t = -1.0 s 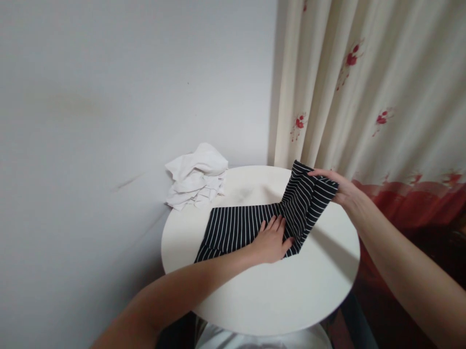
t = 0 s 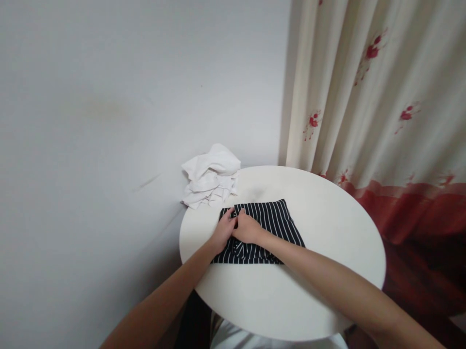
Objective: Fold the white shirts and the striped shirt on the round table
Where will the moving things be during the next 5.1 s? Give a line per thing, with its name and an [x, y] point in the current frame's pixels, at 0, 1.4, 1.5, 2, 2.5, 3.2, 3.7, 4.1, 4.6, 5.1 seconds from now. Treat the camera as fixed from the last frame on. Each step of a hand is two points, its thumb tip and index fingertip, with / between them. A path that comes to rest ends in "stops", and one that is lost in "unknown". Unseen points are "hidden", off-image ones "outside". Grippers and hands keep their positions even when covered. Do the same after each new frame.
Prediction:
black and white striped shirt: [262, 229] [248, 235] [249, 236] [251, 235] [251, 238] [250, 236] [251, 236] [253, 234] [254, 236] [249, 235]
left hand: [240, 216]/[233, 205] [225, 228]/[224, 214] [226, 229]/[225, 214] [226, 232]/[227, 213] [244, 223]/[244, 211] [243, 224]/[244, 213] [243, 224]/[244, 213] [243, 224]/[244, 212] [246, 231]/[249, 217] [221, 230]/[222, 219]
right hand: [235, 233]/[238, 212] [264, 207]/[264, 201] [264, 207]/[264, 201] [266, 208]/[267, 203] [266, 210]/[266, 207] [253, 239]/[254, 222] [253, 222]/[261, 207] [274, 213]/[277, 209] [267, 226]/[262, 216] [273, 253]/[269, 236]

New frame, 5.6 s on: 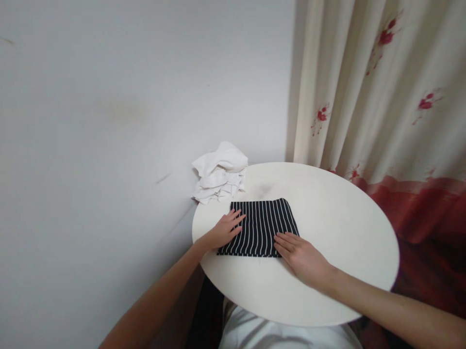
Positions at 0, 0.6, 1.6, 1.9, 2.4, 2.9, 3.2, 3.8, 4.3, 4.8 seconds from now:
black and white striped shirt: [259, 228] [272, 234] [270, 228] [274, 222] [301, 198] [314, 184] [315, 184] [315, 184] [318, 175] [312, 171]
left hand: [241, 227]/[246, 216] [275, 217]/[276, 203] [252, 236]/[254, 218] [259, 257]/[262, 234] [281, 215]/[284, 206] [281, 209]/[282, 200] [280, 209]/[282, 201] [282, 210]/[283, 203] stops
right hand: [283, 254]/[271, 246] [281, 211]/[272, 201] [269, 239]/[263, 224] [264, 249]/[263, 229] [291, 211]/[291, 200] [299, 197]/[301, 189] [287, 202]/[292, 190] [288, 200]/[292, 191] [295, 189]/[299, 181] [291, 185]/[295, 177]

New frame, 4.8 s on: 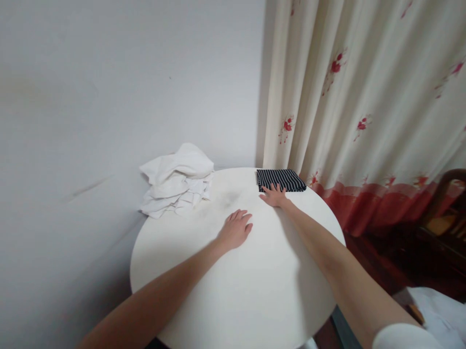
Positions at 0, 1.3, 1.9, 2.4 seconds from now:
left hand: [250, 225]/[252, 216] [247, 227]/[251, 222] [241, 219]/[246, 215] unknown
right hand: [260, 195]/[264, 187] [267, 205]/[266, 202] [264, 207]/[263, 203] [264, 207]/[263, 204]

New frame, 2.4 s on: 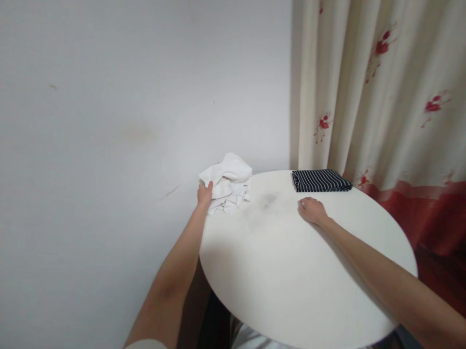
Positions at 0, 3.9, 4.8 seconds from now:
right hand: [302, 207]/[301, 204] [334, 197]/[335, 197] [300, 168]/[298, 174]

